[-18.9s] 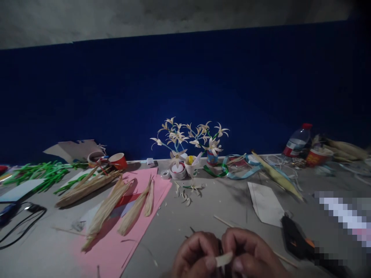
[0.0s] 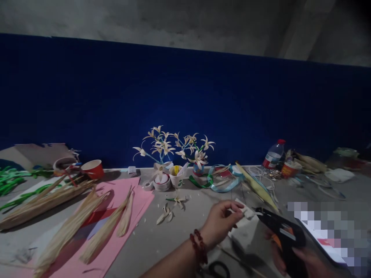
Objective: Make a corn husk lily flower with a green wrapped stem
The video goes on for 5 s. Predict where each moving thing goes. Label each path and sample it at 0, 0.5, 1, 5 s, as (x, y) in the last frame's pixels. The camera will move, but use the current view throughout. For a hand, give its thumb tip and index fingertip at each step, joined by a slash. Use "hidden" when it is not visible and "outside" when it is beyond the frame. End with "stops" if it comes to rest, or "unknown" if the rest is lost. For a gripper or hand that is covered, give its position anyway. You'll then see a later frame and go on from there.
small pale corn husk strip: (244, 210) (243, 215) (209, 213) hidden
black hot glue gun: hidden (290, 234) (286, 236) (165, 262)
left hand: (244, 215)/(240, 218) (241, 219)/(242, 223) (207, 215)/(207, 222) unknown

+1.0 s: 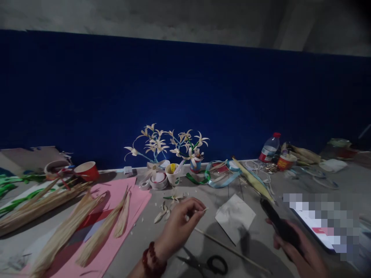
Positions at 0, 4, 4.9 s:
black hot glue gun: (281, 226) (163, 259) (162, 260)
right hand: (277, 234)/(272, 224) (158, 270)/(158, 266) (158, 268)/(158, 266)

